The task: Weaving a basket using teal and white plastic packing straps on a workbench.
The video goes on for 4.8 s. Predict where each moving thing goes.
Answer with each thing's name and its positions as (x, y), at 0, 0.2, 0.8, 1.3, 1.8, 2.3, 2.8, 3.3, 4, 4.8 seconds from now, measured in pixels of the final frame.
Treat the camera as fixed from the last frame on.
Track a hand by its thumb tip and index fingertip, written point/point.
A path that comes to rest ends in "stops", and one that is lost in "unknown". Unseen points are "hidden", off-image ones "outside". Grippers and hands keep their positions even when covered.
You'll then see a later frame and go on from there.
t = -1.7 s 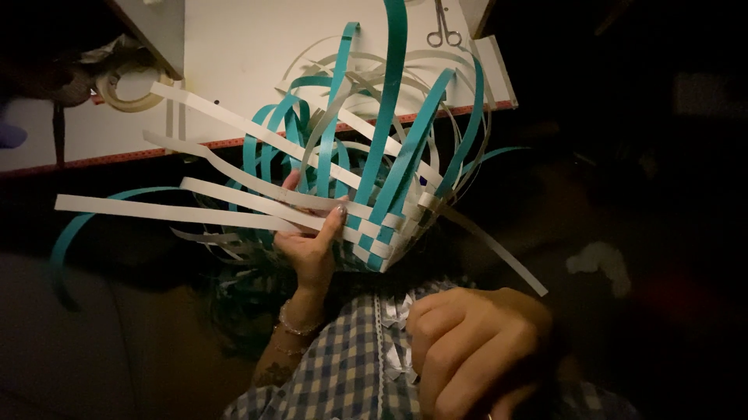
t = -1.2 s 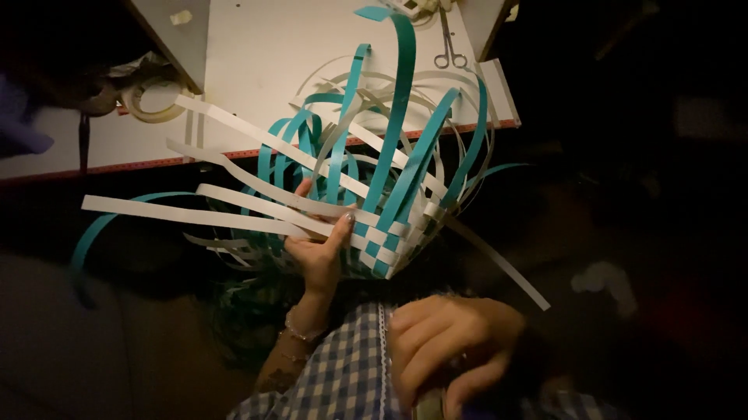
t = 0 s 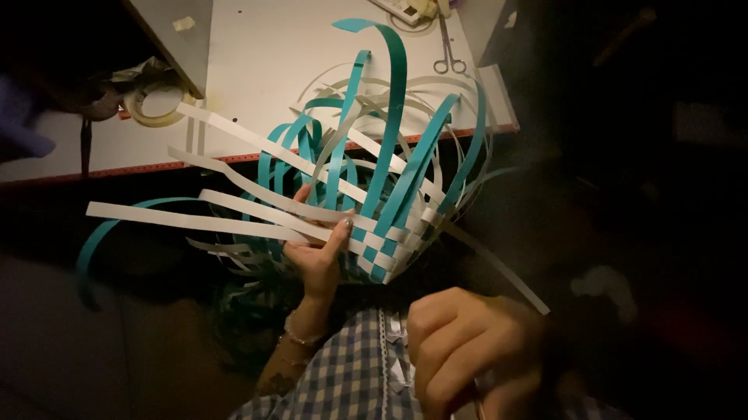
teal and white woven strap basket: (367, 212) (369, 212) (371, 213) (369, 209) (358, 190) (357, 178) (355, 183) (331, 204) (345, 195) (348, 196)
gold vape pen with black tip: (470, 409) (480, 409) (479, 387) (479, 368) (412, 115) (388, 23) (390, 23) (412, 65) stops
left hand: (347, 224)/(310, 191) (349, 222)/(311, 189) (354, 225)/(311, 193) (348, 218)/(311, 187) (349, 206)/(314, 173) (346, 192)/(309, 163) (347, 196)/(307, 168) (351, 210)/(301, 182) (368, 203)/(309, 171) (371, 198)/(316, 162)
right hand: (486, 419)/(433, 416) (506, 415)/(444, 413) (512, 404)/(454, 413) (505, 341)/(453, 338) (428, 11)/(425, 13) (388, 35)/(394, 34) (387, 40)/(395, 34) (470, 192)/(445, 176) (368, 209)/(361, 190) (421, 206)/(419, 200)

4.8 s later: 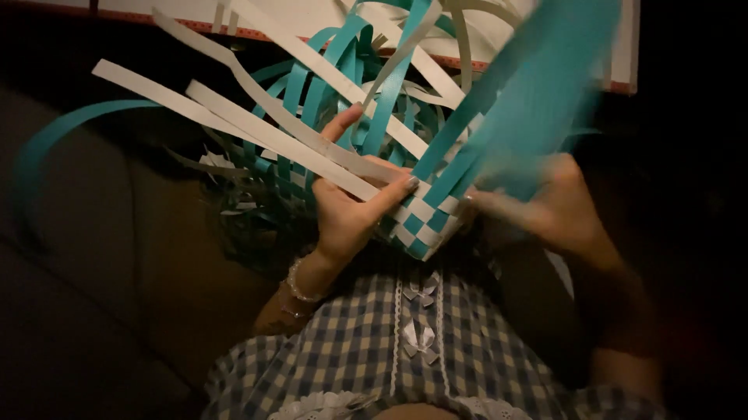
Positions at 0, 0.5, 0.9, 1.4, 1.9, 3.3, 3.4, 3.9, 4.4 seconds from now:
left hand: (416, 181)/(360, 109) (407, 167)/(355, 111) (413, 166)/(371, 116) (420, 177)/(373, 139) (413, 170)/(371, 139) (418, 161)/(375, 135) (416, 163)/(372, 132) (409, 164)/(367, 137) (419, 163)/(367, 119)
right hand: (472, 200)/(472, 191) (505, 224)/(518, 205) (536, 160)/(538, 151) (472, 124)/(481, 150) (461, 179)/(456, 158) (458, 142)/(458, 141) (449, 135)/(456, 129) (471, 119)/(472, 122) (428, 146)/(433, 140)

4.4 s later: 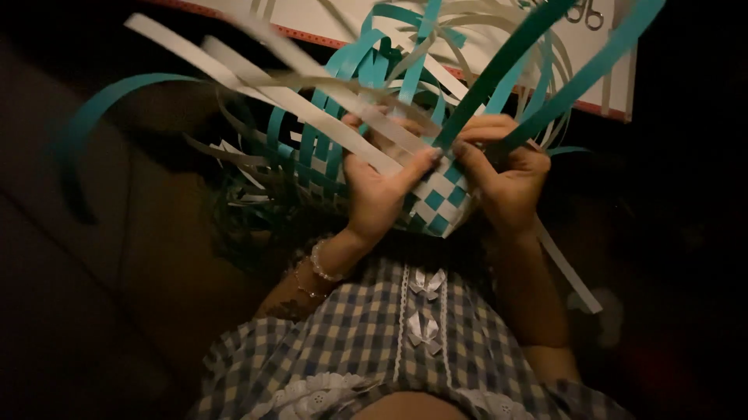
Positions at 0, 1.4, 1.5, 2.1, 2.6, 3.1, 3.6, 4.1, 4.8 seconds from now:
left hand: (439, 157)/(392, 113) (414, 167)/(407, 145) (410, 170)/(398, 148) (396, 166)/(394, 146) (417, 175)/(390, 152) (427, 161)/(388, 144) (421, 158)/(384, 136) (427, 156)/(394, 138) (418, 154)/(390, 131)
right hand: (449, 142)/(454, 137) (471, 122)/(487, 119) (466, 126)/(479, 120) (463, 132)/(478, 126) (423, 211)/(435, 170) (524, 178)/(527, 159) (528, 201)/(540, 177) (491, 179)/(508, 172) (544, 198)/(543, 134)

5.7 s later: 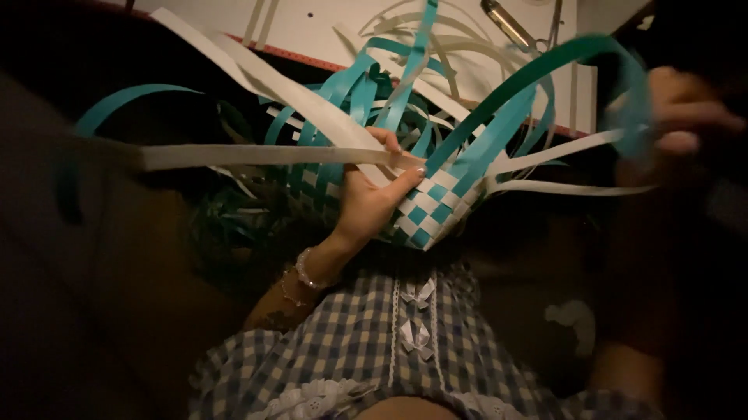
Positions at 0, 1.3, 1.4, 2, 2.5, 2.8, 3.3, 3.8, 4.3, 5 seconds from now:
right hand: (662, 137)/(646, 127) (531, 188)/(521, 167) (516, 185)/(505, 165) (508, 150)/(505, 139) (469, 139)/(477, 120) (515, 89)/(511, 81) (485, 105)/(496, 67) (543, 146)/(534, 129) (471, 85)/(477, 66) (587, 183)/(576, 177)

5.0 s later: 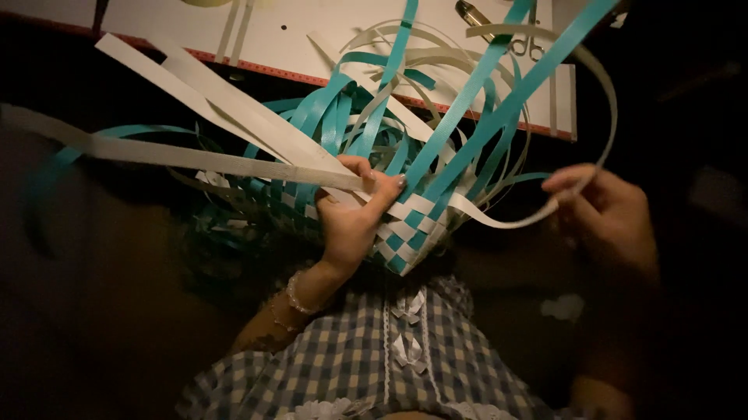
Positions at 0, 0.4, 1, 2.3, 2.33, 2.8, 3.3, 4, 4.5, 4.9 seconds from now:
teal and white woven strap basket: (376, 183) (374, 187) (370, 190) (382, 193) (380, 194) (381, 192) (375, 194) (380, 193) (375, 202) (382, 192)
left hand: (399, 178)/(370, 177) (396, 183)/(371, 181) (403, 180)/(374, 187) (427, 191)/(394, 187) (428, 184)/(399, 185) (409, 189)/(391, 182) (401, 189)/(383, 186) (387, 184)/(397, 149) (386, 182)/(414, 173) (387, 205)/(401, 175)
right hand: (557, 190)/(547, 183) (494, 116)/(483, 94) (444, 147)/(457, 154) (435, 191)/(444, 172) (434, 191)/(443, 173) (434, 210)/(449, 197) (425, 189)/(428, 187) (387, 202)/(421, 195) (415, 218)/(433, 210) (434, 185)/(443, 184)

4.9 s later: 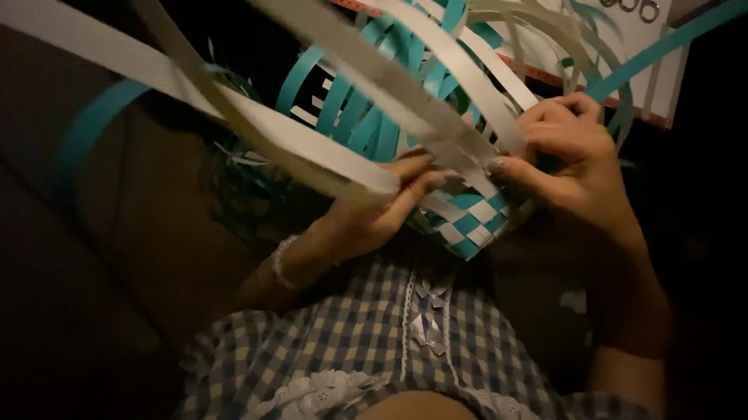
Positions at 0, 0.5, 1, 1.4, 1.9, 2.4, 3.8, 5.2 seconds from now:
teal and white woven strap basket: (432, 167) (427, 177) (431, 179) (428, 175) (435, 176) (433, 177) (413, 175) (413, 173)
left hand: (439, 183)/(459, 152) (411, 185)/(433, 149) (445, 219)/(416, 134) (445, 178)/(406, 136) (454, 182)/(409, 137) (436, 188)/(388, 152) (435, 181)/(380, 159) (434, 175)/(374, 154)
right hand: (494, 167)/(503, 168) (479, 181)/(486, 182) (457, 191)/(490, 200) (499, 175)/(497, 148) (474, 185)/(475, 177) (544, 200)/(546, 194) (511, 190)/(521, 188) (497, 177)/(496, 186)

